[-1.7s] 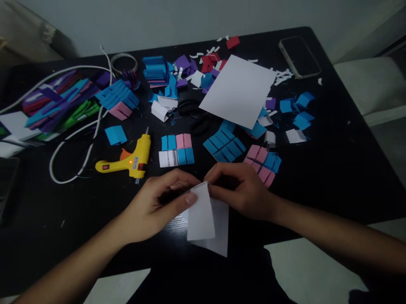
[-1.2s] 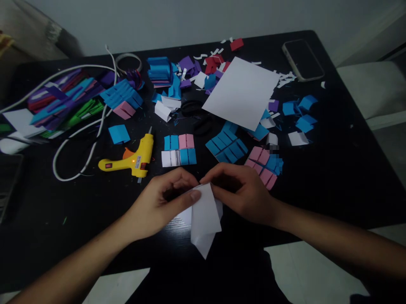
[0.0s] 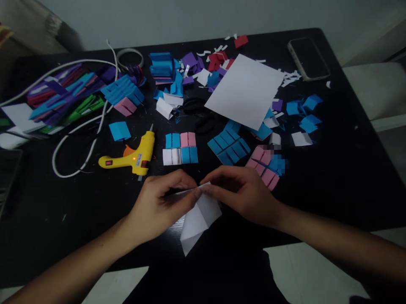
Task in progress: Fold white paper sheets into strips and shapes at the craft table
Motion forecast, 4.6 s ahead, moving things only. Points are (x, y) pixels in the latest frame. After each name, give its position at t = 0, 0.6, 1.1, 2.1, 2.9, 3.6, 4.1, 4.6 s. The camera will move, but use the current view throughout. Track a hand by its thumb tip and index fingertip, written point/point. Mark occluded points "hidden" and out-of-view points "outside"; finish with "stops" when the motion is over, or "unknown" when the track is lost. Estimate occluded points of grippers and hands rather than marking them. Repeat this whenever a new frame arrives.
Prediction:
folded white paper sheet: (199, 214) (199, 210) (200, 211) (204, 212) (200, 220) (197, 222) (198, 224) (199, 218)
left hand: (200, 189)/(196, 196) (197, 191)/(196, 195) (198, 191)/(196, 195) (197, 192)/(199, 197) (198, 189)/(199, 197) (197, 193)/(199, 197) (198, 193)/(198, 197) (192, 193)/(191, 197)
right hand: (202, 193)/(200, 186) (205, 188)/(202, 184) (206, 188)/(203, 185) (205, 192)/(202, 190) (204, 190)/(204, 190) (205, 194)/(206, 193) (203, 196)/(203, 196) (206, 191)/(208, 190)

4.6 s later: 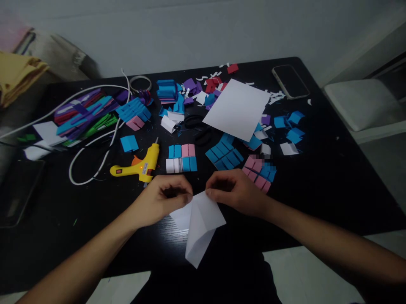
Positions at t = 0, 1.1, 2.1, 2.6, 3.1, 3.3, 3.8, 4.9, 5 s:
folded white paper sheet: (198, 220) (201, 213) (196, 192) (198, 177) (196, 174) (200, 171) (209, 172) (201, 172) (201, 175)
left hand: (192, 197)/(191, 201) (198, 193)/(202, 193) (181, 174)/(185, 170) (200, 202)/(181, 156) (192, 189)/(187, 156) (191, 187)/(193, 161) (197, 195)/(203, 174) (190, 188)/(192, 172) (187, 190)/(192, 172)
right hand: (204, 195)/(206, 195) (203, 190)/(202, 188) (207, 182)/(202, 176) (207, 177)/(208, 172) (207, 185)/(205, 169) (205, 184)/(206, 171) (208, 179)/(213, 178) (216, 172)/(209, 150) (211, 176)/(209, 151)

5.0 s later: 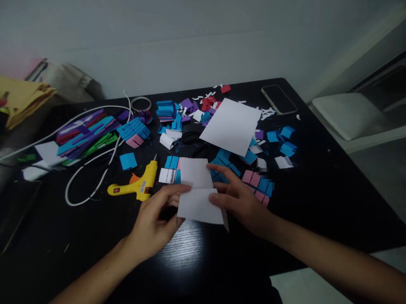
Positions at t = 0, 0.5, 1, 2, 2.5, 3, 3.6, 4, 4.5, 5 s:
folded white paper sheet: (199, 193) (200, 198) (198, 202) (192, 205) (191, 210) (194, 202) (197, 198) (195, 194) stops
left hand: (186, 209)/(190, 191) (178, 213)/(183, 189) (192, 201)/(192, 202) (177, 217)/(180, 193) (183, 203)/(184, 193) (176, 207)/(186, 187) (191, 199)/(190, 204) (185, 197)/(185, 200) (185, 199)/(186, 201) (188, 200)/(185, 206)
right hand: (208, 194)/(207, 167) (205, 199)/(204, 189) (202, 199)/(202, 191) (199, 208)/(192, 191) (198, 220)/(193, 200) (201, 206)/(197, 192) (201, 202)/(199, 193) (204, 196)/(204, 191) (203, 200)/(204, 194) (201, 201)/(202, 196)

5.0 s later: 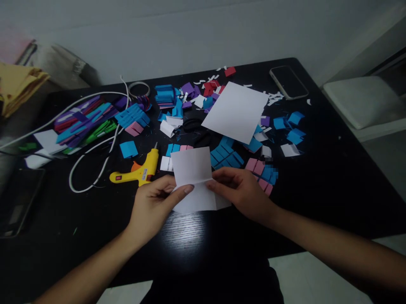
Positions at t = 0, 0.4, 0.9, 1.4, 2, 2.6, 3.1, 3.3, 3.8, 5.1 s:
folded white paper sheet: (195, 182) (199, 185) (195, 183) (193, 193) (200, 188) (199, 188) (196, 187) (197, 192) (195, 213) (197, 211)
left hand: (190, 187)/(187, 193) (189, 186)/(191, 192) (188, 183)/(186, 190) (173, 191)/(186, 193) (175, 182)/(176, 163) (190, 185)/(188, 188) (189, 182)/(184, 177) (190, 187)/(176, 173) (187, 205)/(165, 175) (193, 233)/(210, 211)
right hand: (203, 188)/(204, 183) (204, 186)/(206, 186) (202, 195)/(206, 182) (215, 178)/(210, 165) (207, 186)/(206, 174) (205, 187)/(205, 175) (206, 186)/(209, 167) (209, 189)/(214, 161) (212, 202)/(209, 172) (222, 223)/(210, 212)

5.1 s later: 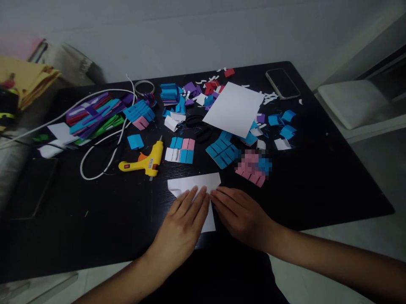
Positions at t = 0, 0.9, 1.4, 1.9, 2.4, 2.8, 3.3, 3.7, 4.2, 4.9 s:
left hand: (194, 215)/(210, 197) (194, 215)/(210, 198) (195, 217)/(205, 201) (180, 219)/(185, 200) (166, 205)/(174, 188) (195, 216)/(203, 200) (201, 215)/(208, 198) (193, 214)/(195, 198) (174, 213)/(175, 196) (203, 218)/(208, 198)
right hand: (220, 207)/(210, 197) (219, 218)/(208, 212) (212, 212)/(201, 206) (209, 211)/(196, 201) (211, 210)/(196, 201) (211, 210)/(200, 201) (216, 208)/(210, 196) (212, 210)/(205, 199) (211, 209)/(205, 200) (211, 207)/(204, 200)

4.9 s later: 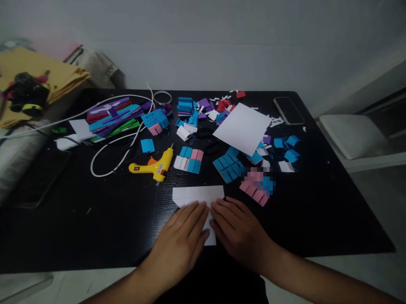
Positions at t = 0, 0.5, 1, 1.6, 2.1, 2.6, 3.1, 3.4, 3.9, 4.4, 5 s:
folded white paper sheet: (200, 209) (201, 209) (200, 210) (200, 211) (197, 212) (197, 216) (206, 170) (206, 175) (207, 187) (211, 186) (199, 179)
left hand: (205, 231)/(211, 210) (204, 228)/(207, 209) (196, 225)/(199, 205) (176, 228)/(186, 203) (189, 256)/(201, 219) (187, 229)/(189, 197) (203, 170)/(196, 163) (203, 177)/(194, 181) (207, 187)/(209, 184) (199, 182)/(196, 187) (188, 175)/(197, 174)
right hand: (214, 220)/(208, 212) (218, 220)/(206, 211) (219, 218)/(213, 211) (217, 211)/(213, 211) (214, 235)/(201, 215) (218, 213)/(212, 213) (217, 170)/(214, 175) (212, 177)/(213, 181) (208, 189)/(204, 185) (213, 185)/(211, 182) (228, 178)/(223, 163)

